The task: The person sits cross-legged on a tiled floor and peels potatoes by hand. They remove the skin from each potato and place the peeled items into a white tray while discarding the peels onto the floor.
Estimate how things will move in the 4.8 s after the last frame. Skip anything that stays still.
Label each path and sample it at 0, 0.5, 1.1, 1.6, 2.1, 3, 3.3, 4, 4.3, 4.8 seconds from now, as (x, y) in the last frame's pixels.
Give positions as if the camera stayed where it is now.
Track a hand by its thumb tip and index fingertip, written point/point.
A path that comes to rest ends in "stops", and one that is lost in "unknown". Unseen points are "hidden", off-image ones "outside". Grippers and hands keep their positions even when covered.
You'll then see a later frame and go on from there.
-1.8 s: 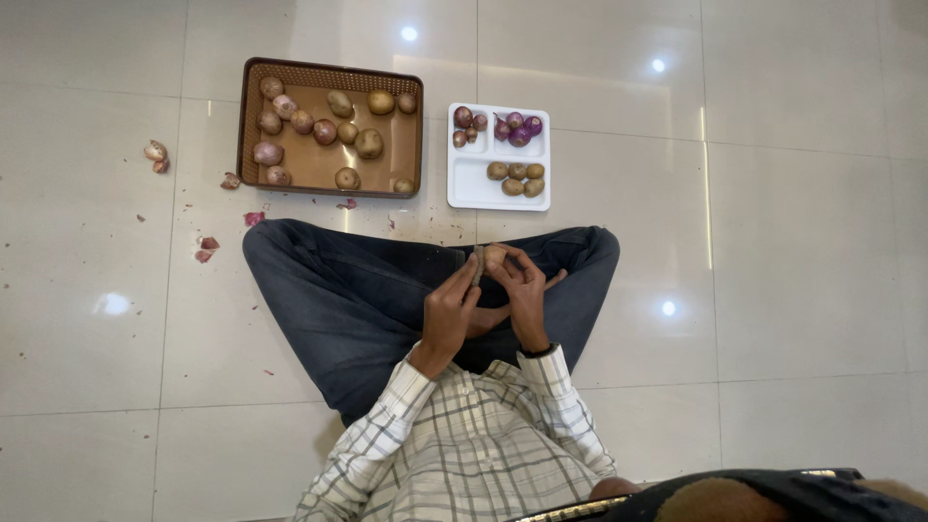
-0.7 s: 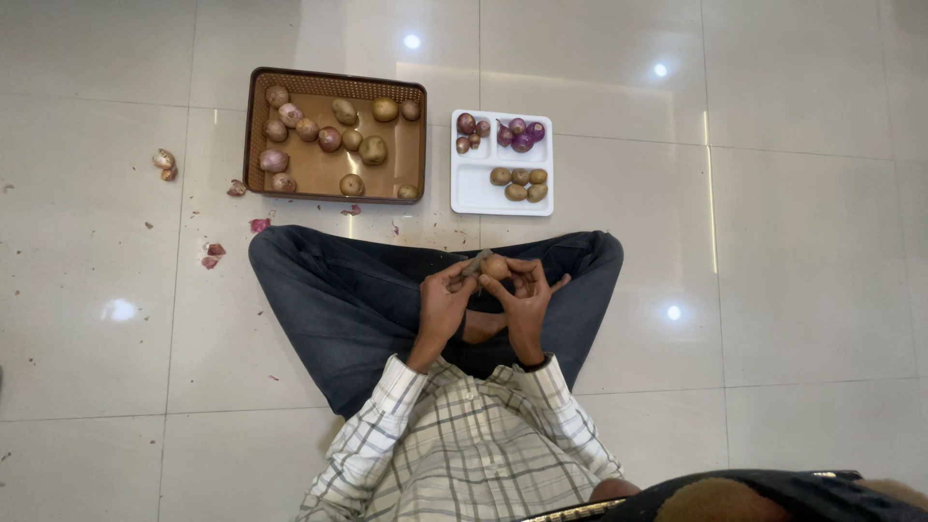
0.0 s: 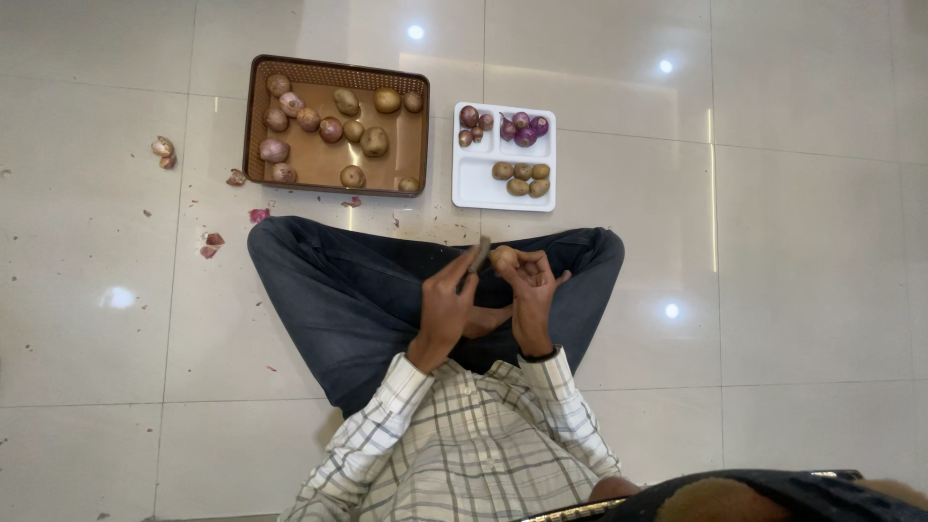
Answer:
small brown onion: (503, 258) (500, 265) (501, 260) (499, 249) (492, 251) (505, 223) (504, 171) (486, 130) (487, 127) (484, 141)
small grey scrubbing pad: (480, 254) (489, 251) (488, 254) (484, 252) (478, 247) (460, 245) (459, 230) (453, 212) (457, 211) (462, 221)
left hand: (473, 271)/(475, 243) (481, 273)/(488, 243) (478, 273)/(485, 247) (475, 275)/(480, 247) (475, 265)/(476, 240) (452, 255)/(457, 233) (451, 241)/(454, 220) (448, 221)/(450, 202) (453, 220)/(455, 200) (457, 229)/(458, 211)
right hand: (505, 262)/(514, 256) (499, 268)/(502, 253) (501, 271)/(505, 244) (503, 264)/(508, 237) (495, 265)/(504, 241) (509, 226)/(509, 211) (498, 184)/(506, 160) (490, 138)/(493, 124) (480, 133)/(490, 117) (480, 185)/(477, 173)

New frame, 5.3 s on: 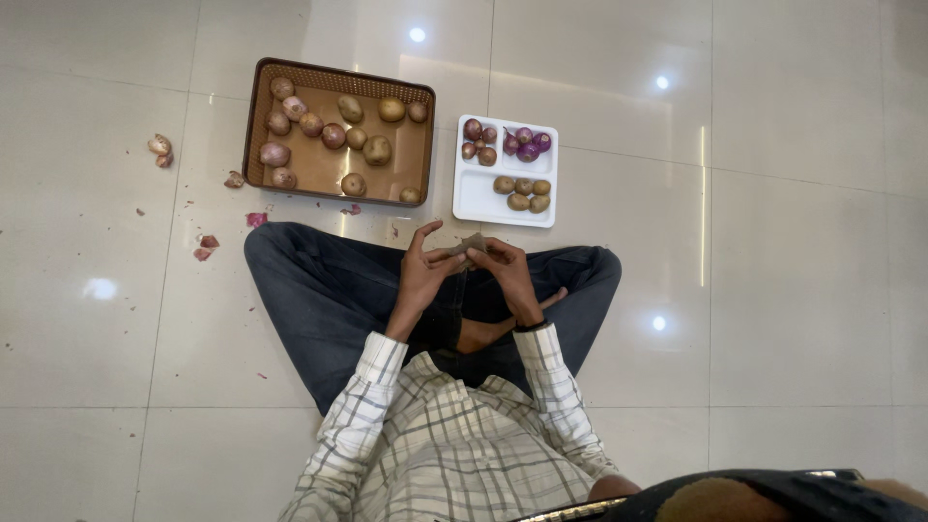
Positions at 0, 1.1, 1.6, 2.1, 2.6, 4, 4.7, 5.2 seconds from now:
small grey scrubbing pad: (471, 246) (466, 197) (458, 198) (486, 252) (474, 272) (486, 272) (493, 280) (474, 281)
small yellow-brown potato: (409, 196) (409, 196) (416, 165) (457, 248) (467, 273) (474, 271) (475, 275) (472, 262)
left hand: (462, 257)/(443, 223) (417, 186)/(408, 184) (428, 166)/(411, 153) (455, 259)/(455, 235) (469, 284)/(466, 259) (470, 282)/(471, 265) (468, 284)/(477, 262) (466, 273)/(471, 247)
right hand: (472, 253)/(467, 245) (461, 194)/(451, 184) (457, 196)/(448, 188) (485, 252)/(483, 236) (479, 284)/(477, 255) (482, 293)/(483, 276) (492, 288)/(500, 276) (475, 283)/(481, 273)

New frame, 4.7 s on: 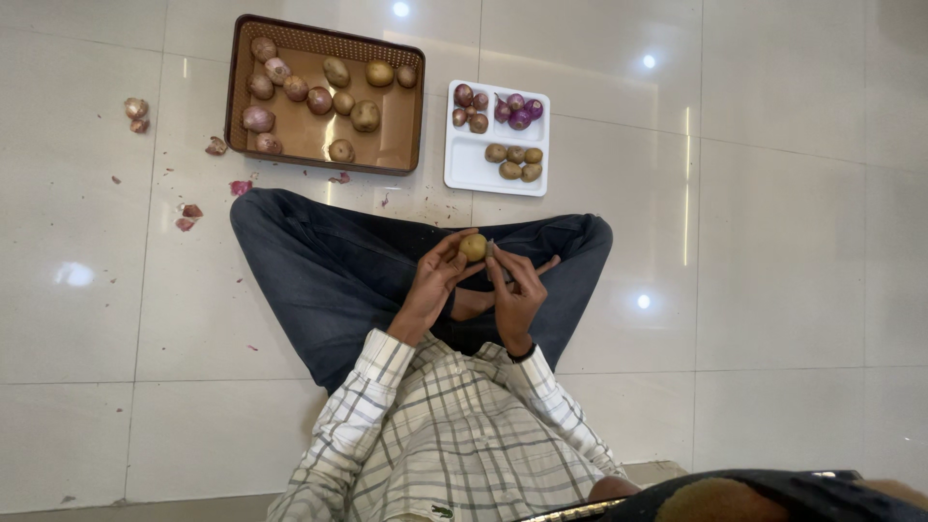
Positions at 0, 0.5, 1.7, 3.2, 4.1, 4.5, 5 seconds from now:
small grey scrubbing pad: (492, 251) (473, 251) (509, 234) (489, 242) (496, 240) (489, 246) (489, 246)
left hand: (466, 254)/(475, 233) (464, 245)/(468, 218) (453, 238)/(460, 223) (477, 255)/(477, 232) stops
right hand: (491, 258)/(498, 246) (473, 253)/(480, 243) (505, 244)/(512, 224) (492, 256)/(492, 244) (497, 250)/(497, 238) (493, 255)/(492, 244) (490, 253)/(490, 244)

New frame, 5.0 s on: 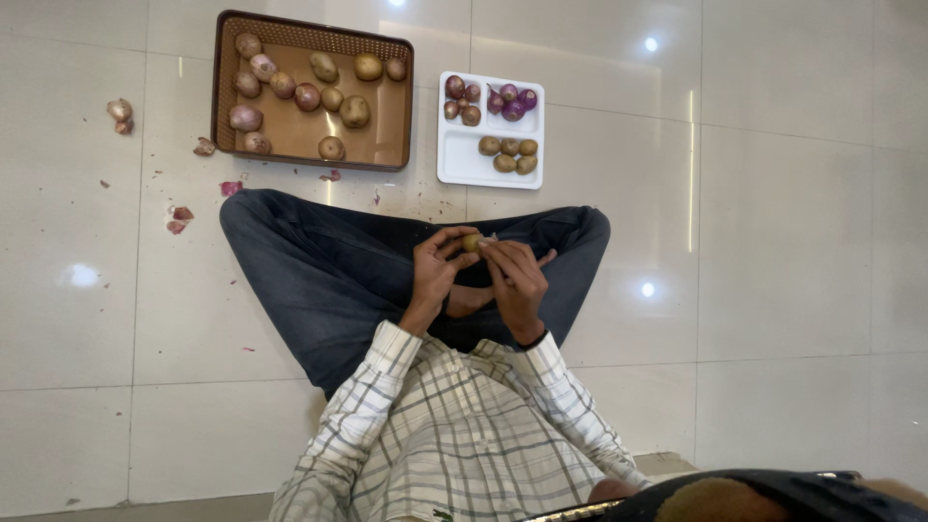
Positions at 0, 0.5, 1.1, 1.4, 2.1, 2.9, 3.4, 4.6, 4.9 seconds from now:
right hand: (489, 250)/(488, 240) (488, 256)/(490, 245) (495, 259)/(500, 247) (494, 250)/(496, 238) (477, 253)/(473, 238) (471, 254)/(473, 224) (482, 250)/(490, 229) (484, 263)/(492, 246) (489, 262)/(494, 247)

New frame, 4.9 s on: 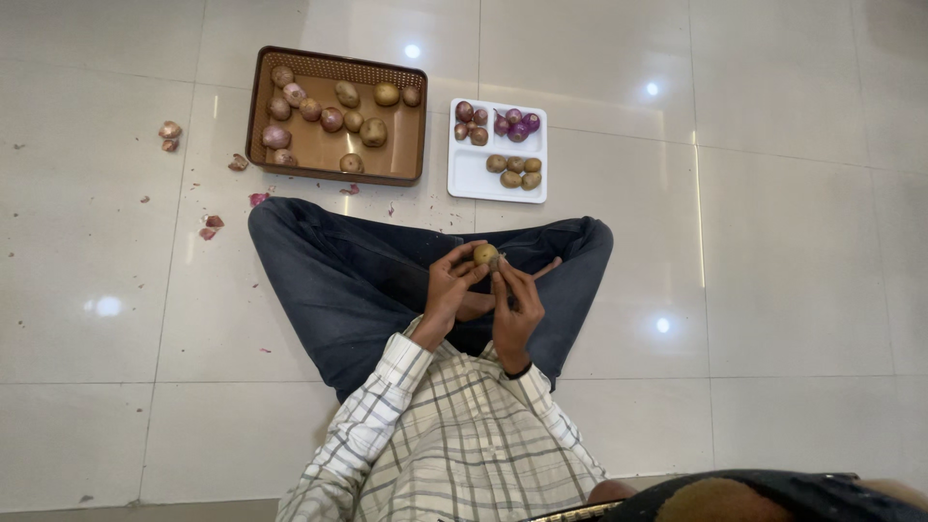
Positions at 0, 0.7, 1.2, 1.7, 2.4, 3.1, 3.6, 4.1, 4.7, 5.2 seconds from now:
left hand: (488, 268)/(486, 244) (489, 282)/(486, 243) (485, 274)/(477, 235) (482, 263)/(477, 242) (481, 263)/(474, 250) (478, 259)/(466, 250) (480, 258)/(470, 245) (486, 269)/(470, 244) (478, 268)/(472, 234) (479, 265)/(474, 236)

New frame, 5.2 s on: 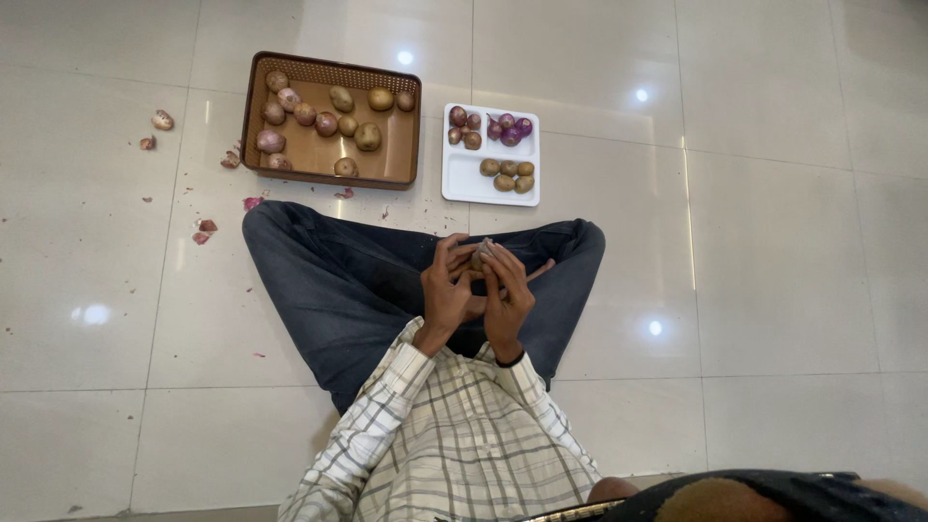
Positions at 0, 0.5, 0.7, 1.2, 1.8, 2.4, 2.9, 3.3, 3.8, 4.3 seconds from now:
small grey scrubbing pad: (483, 251) (492, 261) (484, 259) (494, 252) (494, 252) (480, 261) (468, 256) (461, 254) (467, 245) (480, 257)
left hand: (472, 264)/(466, 235) (478, 275)/(473, 250) (473, 261)/(465, 247) (473, 267)/(472, 255) (476, 270)/(479, 243) (474, 267)/(467, 240) (464, 263)/(469, 244) stops
right hand: (484, 267)/(484, 253) (493, 270)/(499, 253) (487, 271)/(493, 257) (496, 263)/(500, 249) (497, 262)/(500, 248) (484, 268)/(487, 256) (467, 271)/(467, 259) (465, 269)/(463, 255) (470, 254)/(473, 240) (484, 261)/(488, 250)

